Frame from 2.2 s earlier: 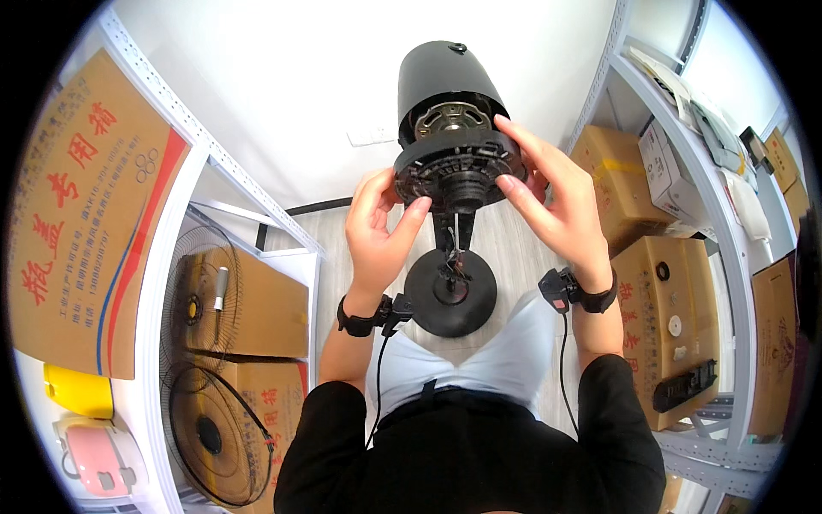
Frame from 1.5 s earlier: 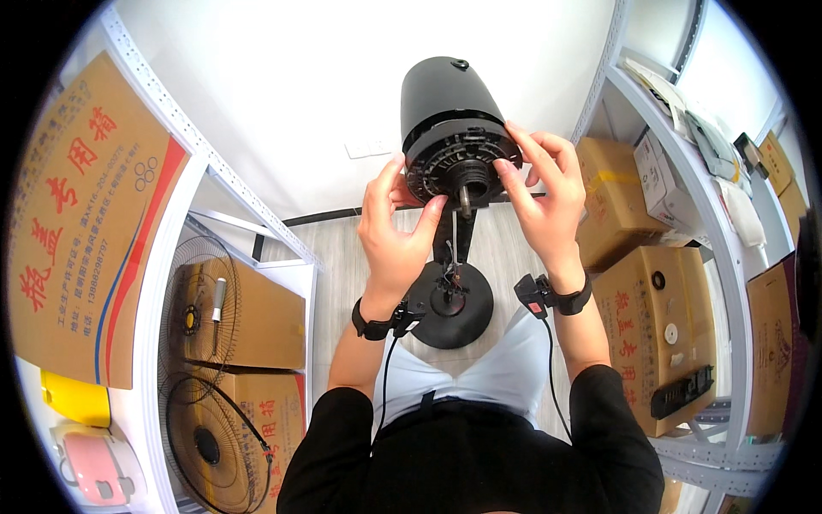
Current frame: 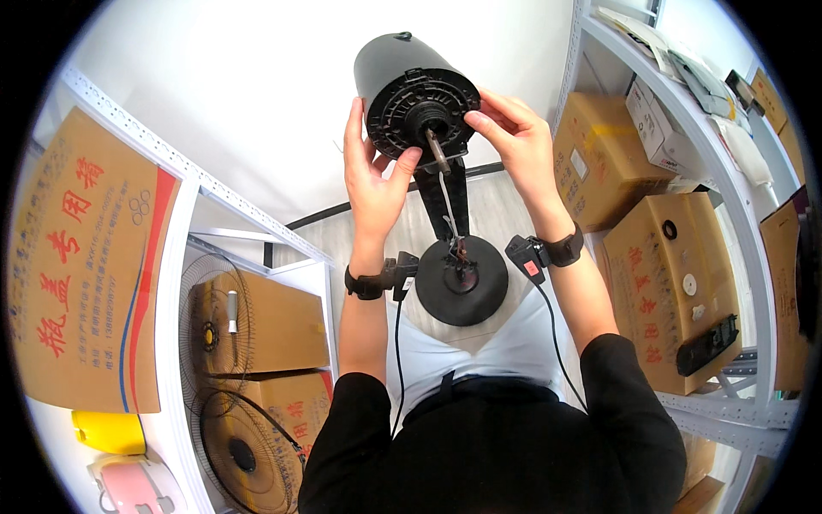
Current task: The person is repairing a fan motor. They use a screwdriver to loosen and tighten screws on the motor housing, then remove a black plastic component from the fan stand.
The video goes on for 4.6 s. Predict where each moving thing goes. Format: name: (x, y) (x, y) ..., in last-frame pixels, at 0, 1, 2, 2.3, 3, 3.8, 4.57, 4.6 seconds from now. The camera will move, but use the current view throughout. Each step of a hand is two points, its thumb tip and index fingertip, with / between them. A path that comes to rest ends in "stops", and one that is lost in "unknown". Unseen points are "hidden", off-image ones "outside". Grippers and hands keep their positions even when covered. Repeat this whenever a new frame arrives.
round black plastic motor cover: (423, 116) (420, 111) (422, 113) (421, 116) (384, 130) (455, 114) (465, 112) (465, 111)
left hand: (419, 147)/(354, 100) (404, 143)/(395, 116) (401, 132)/(369, 107) (402, 141)/(401, 120) (395, 147)/(400, 132) (446, 162)/(373, 119) (238, 316)/(234, 317) (237, 318)/(234, 318)
right hand: (466, 116)/(469, 87) (454, 120)/(457, 102) (459, 116)/(471, 89) (459, 121)/(473, 98) (464, 160)/(480, 119) (480, 124)/(495, 89) (475, 133)/(501, 93) (476, 132)/(501, 93)

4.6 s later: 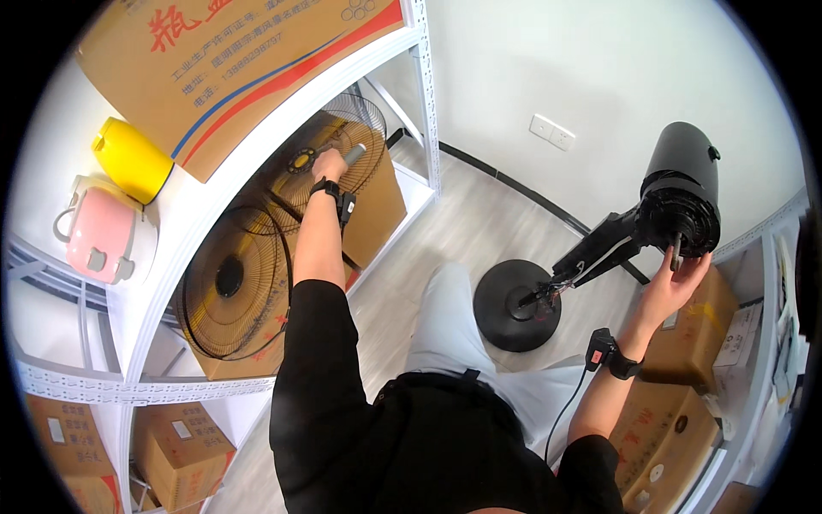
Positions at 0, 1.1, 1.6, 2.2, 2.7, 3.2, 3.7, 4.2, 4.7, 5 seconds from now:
round black plastic motor cover: (679, 224) (662, 210) (658, 205) (663, 205) (672, 205) (680, 211) (680, 199) (659, 193) (666, 205) (666, 210)
black fan motor head: (683, 161) (688, 163) (690, 164) (696, 170) (696, 162) (701, 166) (704, 173) (697, 175) (702, 183) (702, 183)
gray and white screwdriver: (349, 158) (594, 247) (597, 193) (632, 186) (643, 197) (662, 208) (701, 251) (731, 318) (684, 373) (684, 374)
left hand: (341, 168)/(336, 165) (566, 243)/(585, 220) (594, 213)/(599, 172) (640, 201)/(652, 147) (642, 205)/(667, 155) (638, 186)/(690, 189) (641, 192)/(683, 176) (640, 184)/(673, 155) (662, 171)/(674, 168) (661, 177)/(673, 172)
right hand: (673, 244)/(707, 240) (658, 240)/(699, 229) (663, 234)/(692, 230) (662, 238)/(700, 232) (671, 235)/(708, 229) (682, 247)/(718, 244) (677, 250)/(711, 253) (722, 346)/(721, 333) (683, 366)/(679, 365) (680, 370)/(674, 372)

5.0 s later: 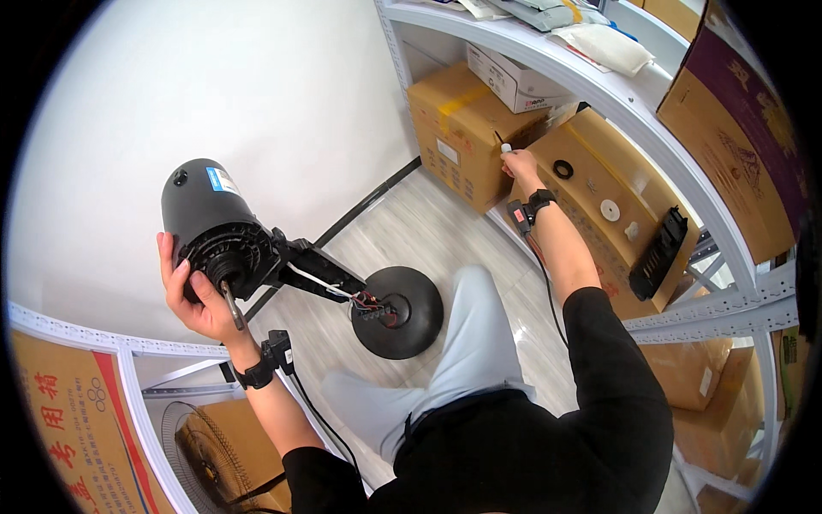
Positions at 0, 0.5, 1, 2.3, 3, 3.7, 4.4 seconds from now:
round black plastic motor cover: (227, 261) (227, 263) (238, 250) (228, 255) (227, 259) (227, 264) (231, 235)
black fan motor head: (205, 198) (206, 201) (197, 202) (183, 215) (180, 217) (184, 214) (189, 196)
gray and white screwdriver: (507, 153) (501, 148) (410, 193) (346, 270) (335, 273) (361, 255) (369, 266)
small silver screw: hidden hidden (294, 137) (208, 253) (207, 257) (231, 191) (237, 215)
left hand: (192, 270)/(184, 258) (197, 270)/(187, 260) (206, 246)/(208, 236) (207, 254)/(211, 240) (195, 264)/(209, 249) (225, 280)/(198, 246) (262, 255)/(188, 218)
right hand: (502, 156)/(502, 163) (495, 151)/(494, 154) (419, 218)/(398, 183) (359, 294)/(330, 255) (348, 296)/(318, 257) (366, 283)/(353, 236) (383, 295)/(366, 253)

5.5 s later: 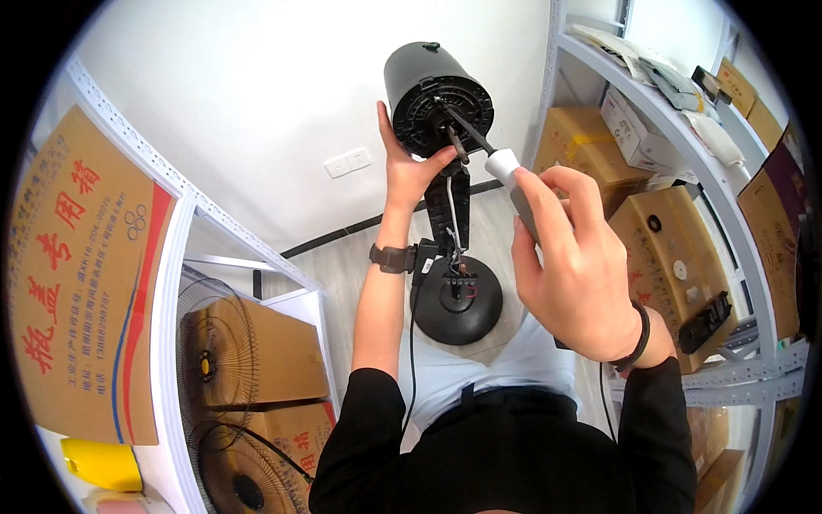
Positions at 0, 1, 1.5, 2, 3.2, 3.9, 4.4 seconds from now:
round black plastic motor cover: (443, 117) (447, 116) (440, 120) (447, 120) (452, 120) stops
gray and white screwdriver: (511, 179) (508, 161) (499, 175) (516, 178) (541, 181) stops
left hand: (458, 153)/(380, 103) (448, 141)/(389, 94) (452, 151)/(421, 120) (461, 152)/(386, 101) (457, 148)/(374, 100) (461, 145)/(441, 95) (459, 141)/(442, 93)
right hand: (534, 222)/(524, 172) (525, 213)/(516, 168) (524, 227)/(510, 183) (534, 224)/(531, 175) (564, 241)/(548, 194) (561, 226)/(555, 201) (545, 216)/(561, 167)

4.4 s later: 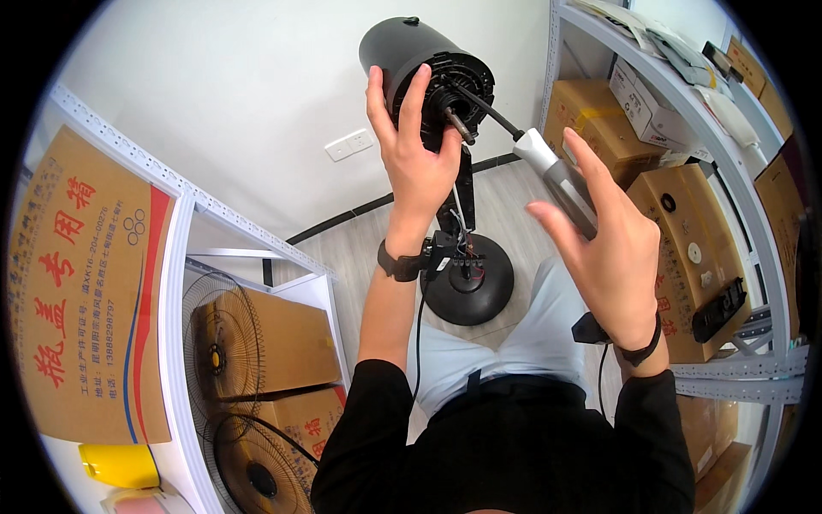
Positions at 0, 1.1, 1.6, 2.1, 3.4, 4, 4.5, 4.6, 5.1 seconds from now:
round black plastic motor cover: (448, 96) (446, 100) (448, 103) (423, 105) (400, 117) (400, 116) (429, 107) stops
black fan motor head: (406, 48) (408, 48) (423, 47) (431, 51) (413, 61) (413, 59) (417, 46) (407, 49) (408, 49)
gray and white screwdriver: (546, 162) (589, 163) (638, 171) (674, 219) (656, 186) stops
left hand: (452, 119)/(427, 68) (454, 122)/(424, 71) (448, 132)/(428, 81) (435, 125)/(398, 83) (412, 132)/(373, 91) (413, 134)/(373, 95) (446, 136)/(346, 104) (437, 137)/(336, 105) (430, 135)/(366, 96)
right hand: (548, 201)/(564, 145) (599, 202)/(623, 191) (660, 191)/(661, 178) (678, 236)/(670, 229) (647, 188)/(640, 188) (652, 187)/(640, 191) (572, 194)/(568, 188) (547, 175)/(538, 160) (466, 119)/(470, 68)

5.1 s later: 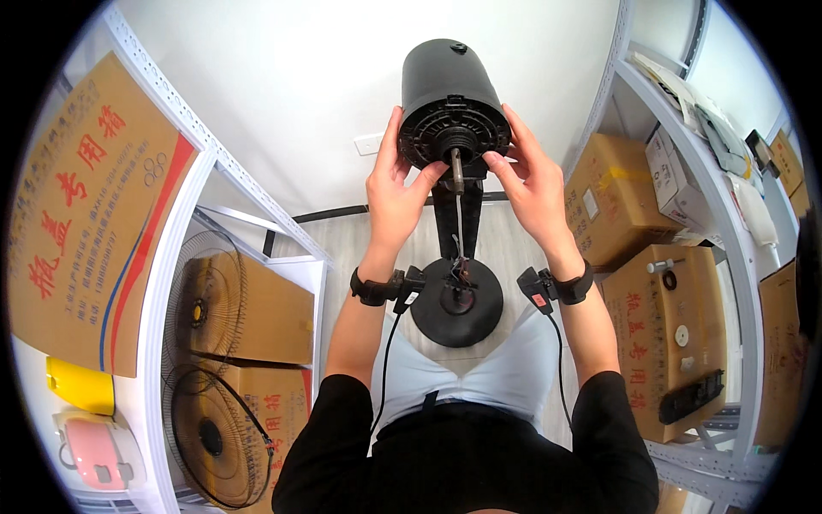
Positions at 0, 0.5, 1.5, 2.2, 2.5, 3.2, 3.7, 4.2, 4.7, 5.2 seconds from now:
round black plastic motor cover: (455, 135) (453, 133) (443, 127) (441, 126) (435, 132) (414, 134) (416, 137) (415, 135) (424, 132) (429, 126)
left hand: (446, 163)/(396, 109) (437, 158)/(399, 120) (429, 160)/(406, 124) (426, 157)/(356, 84) (416, 163)/(355, 91) (411, 166)/(345, 103) (413, 168)/(347, 105) (414, 168)/(354, 107) (424, 168)/(361, 105) (425, 162)/(368, 103)
right hand: (485, 156)/(503, 107) (482, 157)/(500, 119) (470, 163)/(491, 115) (471, 156)/(497, 93) (469, 164)/(492, 99) (455, 175)/(495, 119) (475, 171)/(494, 118) (456, 179)/(477, 137) (465, 172)/(476, 142) (462, 165)/(473, 141)

